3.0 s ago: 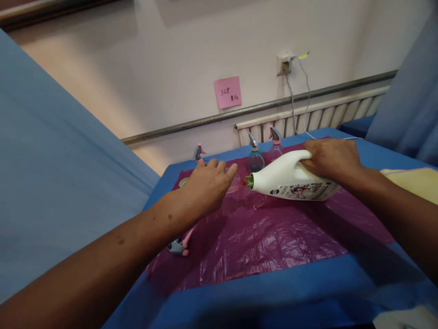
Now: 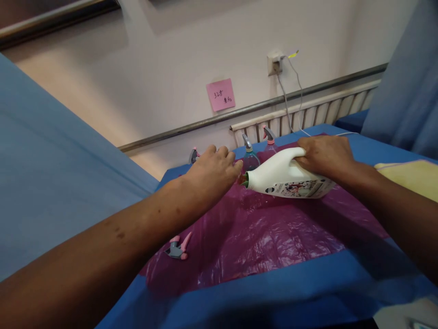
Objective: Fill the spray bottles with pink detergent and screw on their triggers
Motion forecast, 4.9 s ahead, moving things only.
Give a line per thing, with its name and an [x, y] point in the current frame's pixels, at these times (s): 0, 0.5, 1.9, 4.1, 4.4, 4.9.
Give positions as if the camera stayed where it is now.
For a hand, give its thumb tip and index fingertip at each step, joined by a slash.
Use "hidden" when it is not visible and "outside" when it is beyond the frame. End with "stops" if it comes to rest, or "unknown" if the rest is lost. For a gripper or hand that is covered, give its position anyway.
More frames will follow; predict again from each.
white detergent jug: [291, 177] [291, 176] [325, 163] [305, 165] stops
clear pink spray bottle: hidden hidden [240, 177] [246, 194] stops
pink and grey spray trigger: [177, 249] [177, 249] [177, 249] [178, 178] [242, 123] [243, 150]
left hand: [226, 173]/[235, 169] [237, 172]/[242, 170] [250, 185]/[229, 163] [258, 201]/[239, 183] [255, 203]/[237, 183] [253, 203]/[235, 182]
right hand: [295, 156]/[301, 152] [297, 154]/[302, 152] [343, 146]/[340, 149] [177, 188]/[170, 180] [234, 136]/[232, 129] [237, 154]/[239, 150]

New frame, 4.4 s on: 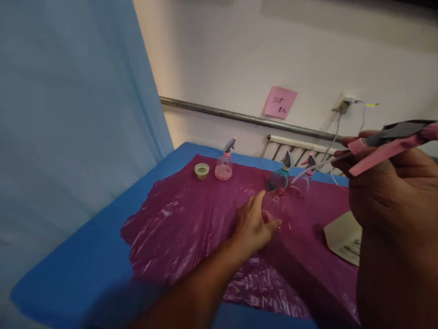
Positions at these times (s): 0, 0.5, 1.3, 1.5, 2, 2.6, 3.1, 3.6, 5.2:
clear pink spray bottle: [273, 206] [271, 208] [283, 214] [286, 217] [274, 207] [273, 208] [276, 206] [275, 207] [264, 205]
pink and grey spray trigger: [390, 142] [309, 165] [306, 169] [309, 169] [292, 175] [302, 177] [297, 175] [290, 171] [299, 172]
left hand: [280, 222]/[265, 192] [278, 221]/[265, 189] [295, 222]/[286, 195] [292, 219]/[294, 200] [287, 217]/[271, 190] [284, 218]/[268, 189] [287, 218]/[270, 190] [288, 217]/[269, 190] [274, 214]/[259, 185]
right hand: [356, 149]/[356, 141] [303, 166]/[300, 162] [301, 179]/[286, 176] [304, 179]/[287, 179] [287, 180]/[284, 179] [282, 181]/[280, 176] [292, 180]/[281, 179] [291, 181]/[281, 178] [292, 189]/[287, 187]

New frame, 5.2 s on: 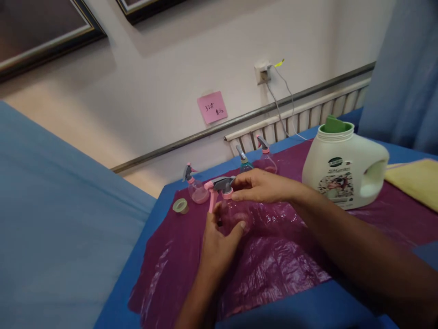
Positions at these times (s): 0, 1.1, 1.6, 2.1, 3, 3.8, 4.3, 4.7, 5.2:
clear pink spray bottle: [233, 216] hidden [226, 183] stops
pink and grey spray trigger: [220, 186] hidden [218, 168] stops
clear pink spray bottle: [198, 192] [198, 192] [197, 194] [196, 193] [247, 222] [252, 220] [254, 224] [255, 223] [255, 217]
pink and grey spray trigger: [189, 172] [189, 172] [188, 175] [188, 175] [237, 195] [237, 201] [242, 208] [240, 204] [253, 190]
right hand: [230, 199]/[230, 197] [266, 129]/[261, 129] [284, 114]/[282, 119] [275, 127]/[272, 134] [236, 216]/[244, 207] [241, 212]/[242, 203] [243, 210]/[239, 201] [241, 211]/[243, 201] [244, 199]/[250, 190]

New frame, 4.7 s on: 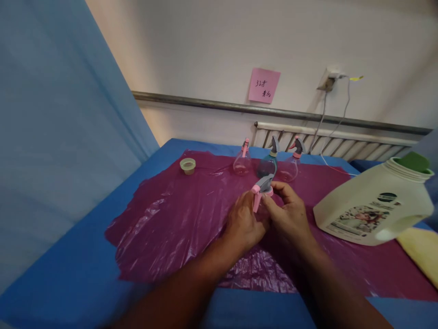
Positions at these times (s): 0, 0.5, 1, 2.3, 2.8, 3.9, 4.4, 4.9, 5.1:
white detergent jug: [373, 205] [373, 205] [373, 205] [373, 205] [373, 205] [357, 196] [345, 184] [328, 191] [326, 192]
clear pink spray bottle: [261, 212] [261, 207] [258, 208] [254, 218] [255, 215] hidden hidden hidden hidden
pink and grey spray trigger: [263, 187] [294, 179] [313, 159] [163, 235] [172, 224] stops
left hand: [268, 213]/[267, 192] [268, 218]/[258, 190] [271, 219]/[256, 191] [278, 233]/[257, 192] [259, 210]/[254, 196] [259, 198]/[243, 175] [263, 199]/[248, 175] [254, 194]/[244, 167] [253, 189]/[246, 161]
right hand: [263, 194]/[265, 186] [283, 183]/[287, 178] [302, 166]/[308, 164] [170, 225]/[163, 222] [264, 217]/[259, 199] [382, 196]/[377, 199] [371, 173]/[367, 177] [348, 178]/[346, 176] [343, 177]/[342, 174]

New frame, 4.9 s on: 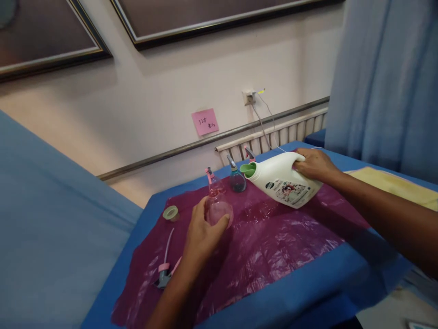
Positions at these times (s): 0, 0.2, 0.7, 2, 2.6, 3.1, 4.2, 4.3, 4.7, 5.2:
white detergent jug: [284, 180] [283, 181] [280, 183] [274, 191] stops
left hand: [225, 215]/[211, 197] [221, 213]/[209, 192] [218, 216]/[210, 192] [215, 223]/[213, 195] [211, 224]/[212, 196] [208, 221]/[214, 194] stops
right hand: [290, 163]/[291, 162] [288, 164]/[288, 161] [285, 164]/[289, 162] [275, 171]/[281, 168] [272, 173]/[279, 171] [271, 174]/[278, 171] [269, 177]/[275, 172] stops

